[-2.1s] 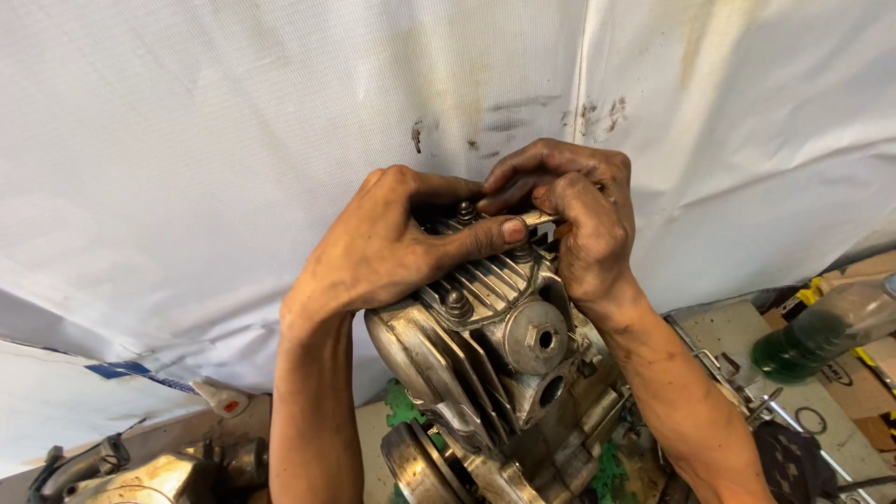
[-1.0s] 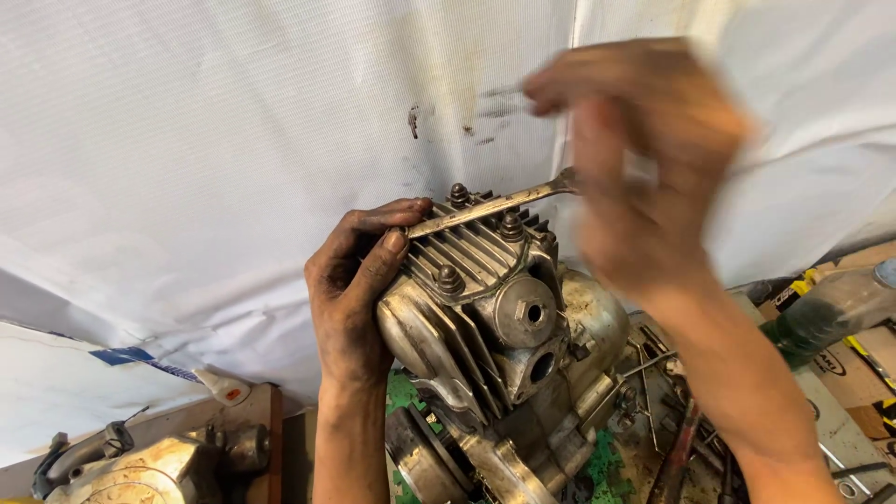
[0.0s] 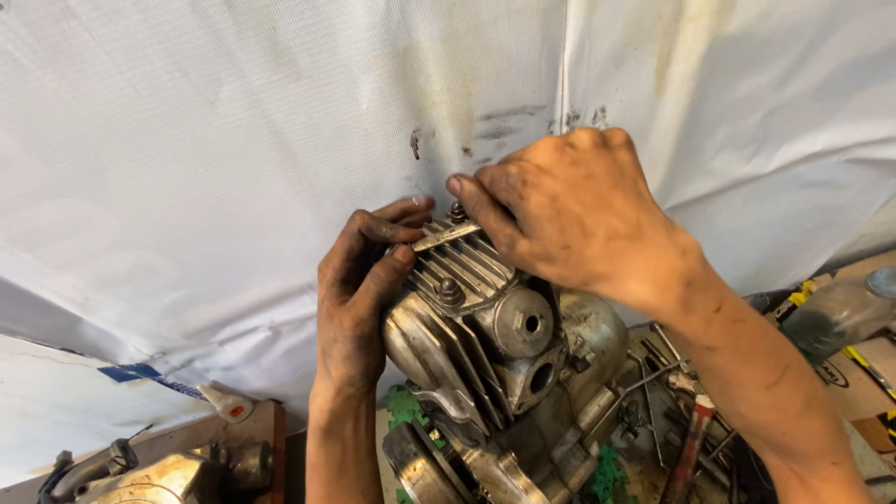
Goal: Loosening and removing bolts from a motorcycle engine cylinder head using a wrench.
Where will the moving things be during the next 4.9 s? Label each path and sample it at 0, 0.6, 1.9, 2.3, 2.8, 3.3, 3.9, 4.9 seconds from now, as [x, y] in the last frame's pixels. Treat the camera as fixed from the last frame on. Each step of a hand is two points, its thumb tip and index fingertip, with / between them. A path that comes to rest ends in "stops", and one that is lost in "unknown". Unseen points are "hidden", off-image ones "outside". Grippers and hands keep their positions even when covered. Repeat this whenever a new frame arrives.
steel combination wrench: [473, 228] [462, 224] [487, 217] [493, 211] [490, 209] [495, 210] [466, 213] [482, 214]
right hand: [464, 189]/[506, 211] [458, 205]/[455, 208] [479, 141]/[494, 152] [480, 118]/[483, 145] [500, 99]/[485, 112] [533, 108]/[523, 114] [444, 107]/[467, 120] [511, 142]/[524, 166]

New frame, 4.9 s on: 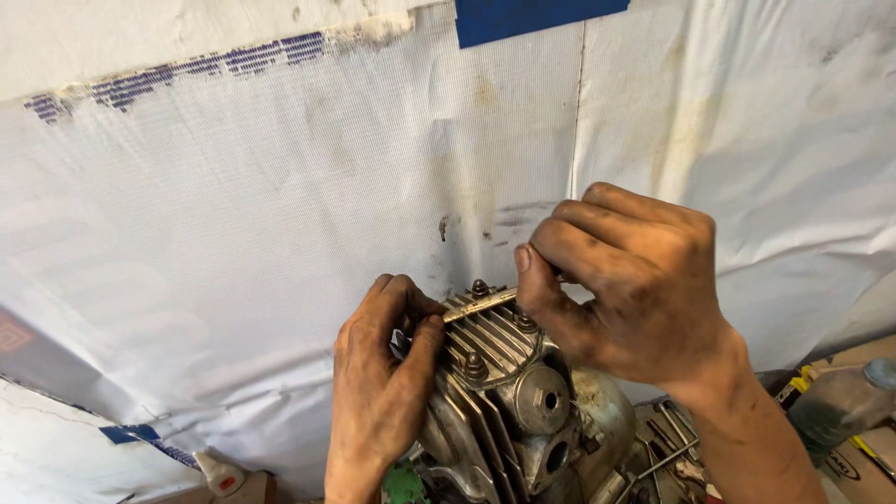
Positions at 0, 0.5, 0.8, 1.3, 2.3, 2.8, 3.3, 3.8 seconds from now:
steel combination wrench: [498, 298] [497, 291] [513, 286] [484, 289] [466, 291] [457, 312] [469, 331] [490, 332]
left hand: [436, 316]/[429, 325] [430, 314]/[425, 318] [433, 317]/[430, 321] [435, 312]/[429, 317] [426, 325]/[424, 318] [413, 319]/[422, 307] [416, 321]/[429, 322] [423, 341]/[427, 321]
right hand: [525, 244]/[534, 261] [508, 229]/[520, 249] [562, 222]/[578, 261] [465, 248]/[525, 270] [464, 261]/[526, 253] [491, 325]/[492, 279] [504, 327]/[518, 311] [493, 309]/[493, 298]

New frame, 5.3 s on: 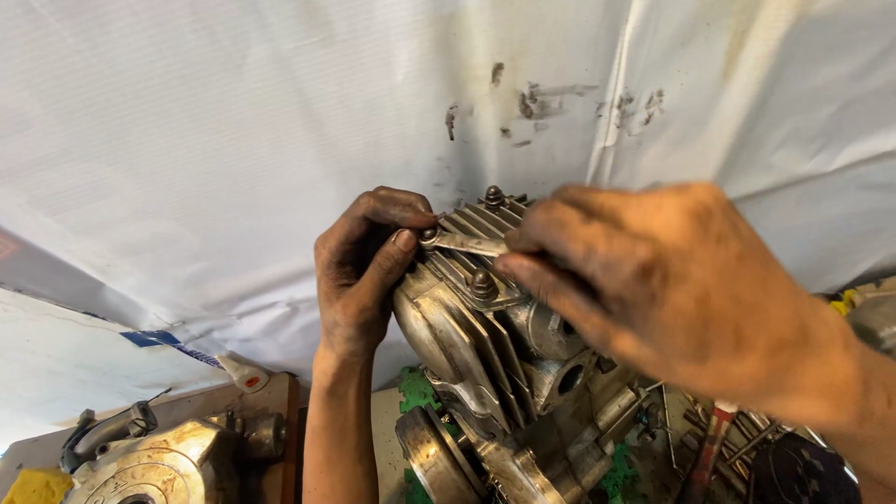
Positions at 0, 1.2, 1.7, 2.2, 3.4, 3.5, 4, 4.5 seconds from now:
steel combination wrench: [493, 248] [491, 239] [497, 149] [555, 211] [599, 282] [602, 300] [575, 247] [608, 293]
left hand: [415, 237]/[425, 227] [421, 237]/[424, 225] [417, 245]/[395, 191] [433, 249]/[442, 232] [462, 289]/[481, 273] [460, 300]/[494, 274] [494, 312]/[495, 275] [471, 294]/[484, 281]
right hand: [524, 262]/[538, 242] [512, 241]/[565, 232] [504, 78]/[539, 132] [581, 199]/[599, 206] [641, 285]/[682, 285] [624, 312]/[676, 305] [608, 238]/[613, 224] [615, 315]/[654, 269]

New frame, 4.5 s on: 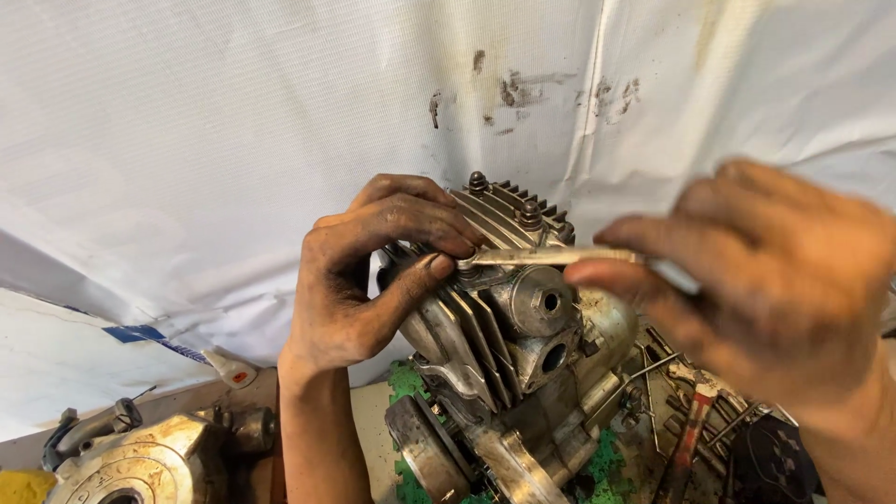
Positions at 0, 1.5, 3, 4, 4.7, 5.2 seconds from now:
steel combination wrench: [577, 256] [525, 194] [542, 215] [558, 266] [544, 212] [649, 223]
left hand: [449, 264]/[460, 250] [445, 269]/[441, 248] [450, 267]/[441, 249] [443, 270]/[438, 262] [462, 270]/[449, 256] [533, 217]/[548, 207]
right hand: [583, 277]/[619, 234] [547, 190]/[548, 176] [570, 209]/[581, 190] [583, 296]/[613, 265] [568, 207]/[568, 190] [679, 243]/[698, 206]

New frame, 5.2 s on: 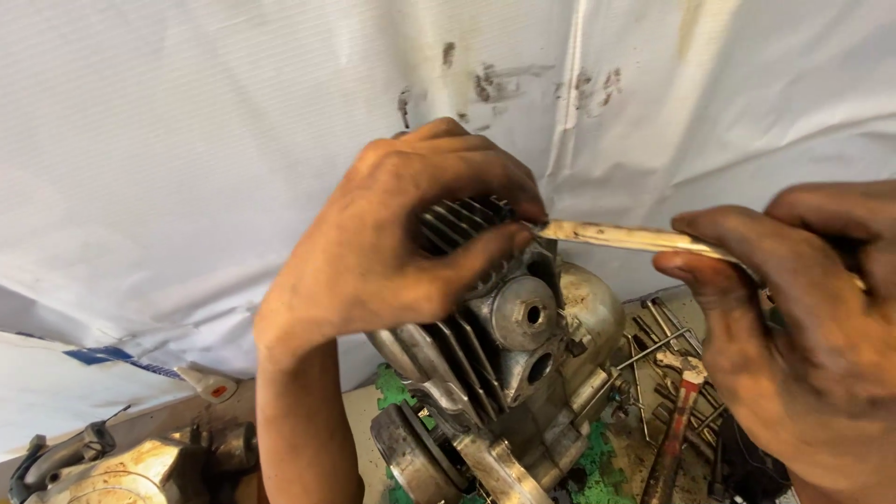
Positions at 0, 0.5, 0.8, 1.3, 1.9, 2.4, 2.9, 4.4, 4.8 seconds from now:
steel combination wrench: [641, 239] [626, 204] [595, 159] [611, 187] [617, 235] [657, 164] [633, 235] [651, 182] [627, 204]
left hand: [515, 236]/[530, 226] [499, 223]/[512, 203] [512, 224]/[522, 198] [507, 224]/[517, 204] [495, 218]/[495, 209] [508, 220]/[546, 167] [509, 228]/[512, 213] [516, 205]/[535, 189] [459, 184]/[473, 167]
right hand: [674, 257]/[693, 218] [651, 198]/[661, 183] [616, 146]/[607, 147] [643, 170]/[648, 161] [638, 259]/[663, 235] [708, 162]/[718, 148] [655, 261]/[682, 227] [692, 185]/[705, 175] [671, 205]/[684, 188]

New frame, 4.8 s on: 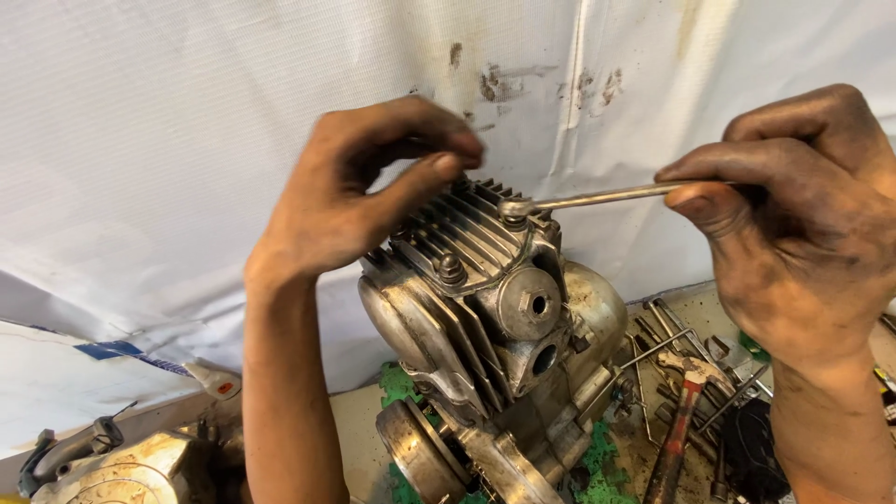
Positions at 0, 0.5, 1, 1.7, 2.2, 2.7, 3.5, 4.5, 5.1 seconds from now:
steel combination wrench: [624, 193] [539, 177] [519, 162] [544, 161] [543, 132] [566, 160] [576, 167] [575, 198] [572, 182]
left hand: [457, 172]/[472, 155] [393, 236]/[406, 215] [409, 232]/[391, 223] [438, 182]/[461, 160] [453, 177]/[459, 120] [470, 181]/[466, 135] [450, 175]/[457, 131] [456, 184]/[465, 148] [457, 192]/[458, 157]
right hand: [667, 194]/[680, 176] [572, 176]/[574, 159] [547, 164]/[551, 141] [573, 154]/[570, 147] [574, 125]/[571, 115] [596, 154]/[598, 135] [602, 161]/[611, 149] [513, 226]/[512, 203] [512, 245]/[511, 219]

